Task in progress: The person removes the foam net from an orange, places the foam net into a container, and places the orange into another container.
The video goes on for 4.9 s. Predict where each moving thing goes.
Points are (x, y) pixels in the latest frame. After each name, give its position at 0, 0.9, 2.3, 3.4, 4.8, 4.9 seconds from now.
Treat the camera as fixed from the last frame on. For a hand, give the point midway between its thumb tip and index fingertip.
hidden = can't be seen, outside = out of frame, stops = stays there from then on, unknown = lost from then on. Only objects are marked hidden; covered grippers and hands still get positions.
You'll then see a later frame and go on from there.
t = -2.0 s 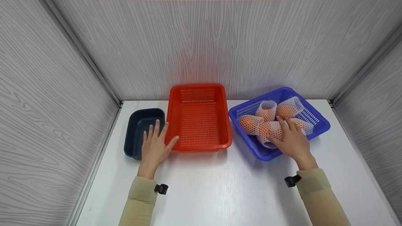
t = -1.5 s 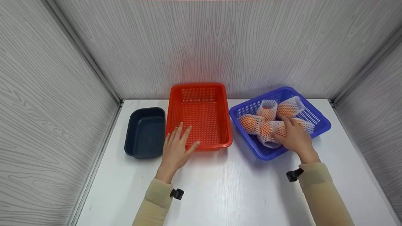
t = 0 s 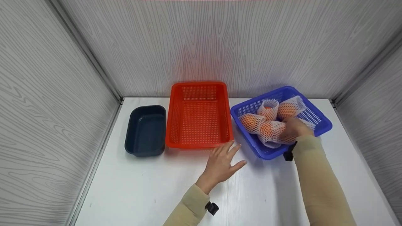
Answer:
orange: (272, 131) (272, 128) (222, 160) (220, 172) (217, 176) (217, 176)
white foam net: (274, 131) (271, 128) (223, 160) (220, 174) stops
left hand: (240, 150) (243, 153) (213, 161) (213, 167) stops
right hand: (276, 129) (270, 122) (221, 154) (219, 166) stops

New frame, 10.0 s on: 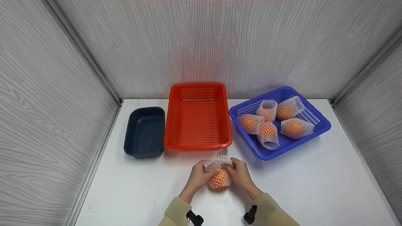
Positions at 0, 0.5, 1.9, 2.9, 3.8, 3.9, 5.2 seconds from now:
white foam net: (219, 171) (217, 170) (216, 168) (214, 168) (206, 160) (204, 159) (145, 133)
left hand: (214, 164) (214, 166) (211, 161) (213, 163) (203, 154) (201, 153) (134, 127)
right hand: (220, 161) (220, 162) (217, 171) (216, 161) (215, 171) (215, 172) (216, 177)

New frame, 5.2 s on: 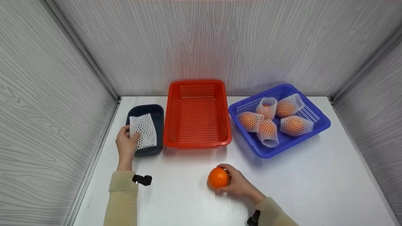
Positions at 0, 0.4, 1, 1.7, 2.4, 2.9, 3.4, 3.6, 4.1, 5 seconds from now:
orange: (219, 178) (220, 178) (220, 177) (221, 177) (220, 175) (216, 165) (215, 139) (219, 128) (212, 110) (203, 107)
left hand: (133, 125) (138, 123) (140, 131) (147, 130) (160, 134) (164, 136) stops
right hand: (215, 175) (215, 175) (215, 174) (215, 173) (215, 169) (212, 157) (214, 133) (213, 125) (206, 107) (200, 107)

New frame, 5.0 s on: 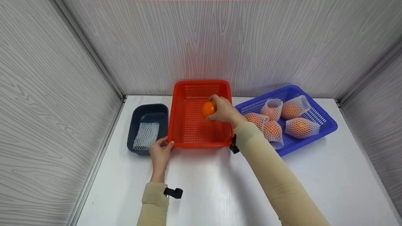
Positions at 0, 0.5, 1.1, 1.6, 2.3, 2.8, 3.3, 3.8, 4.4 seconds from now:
orange: (210, 109) (212, 120) (214, 133) (207, 135) (189, 103) stops
left hand: (168, 136) (168, 138) (167, 139) (167, 139) (167, 139) (167, 138) (172, 136) (191, 136) (222, 143)
right hand: (205, 107) (205, 118) (207, 130) (206, 128) (198, 130) (204, 126) (228, 124) (253, 116) (266, 117)

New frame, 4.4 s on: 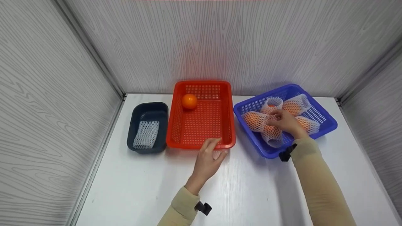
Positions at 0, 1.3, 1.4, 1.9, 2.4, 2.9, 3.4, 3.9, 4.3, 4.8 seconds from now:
orange in white foam net: (272, 132) (275, 132) (277, 131) (273, 129) (257, 142) (242, 163) (228, 171) (223, 175) stops
left hand: (222, 142) (249, 152) (248, 152) (240, 150) (231, 153) (226, 162) (219, 165) (217, 169) stops
right hand: (266, 116) (270, 120) (271, 120) (267, 120) (253, 135) (241, 158) (228, 168) (226, 166) (223, 168) (224, 169)

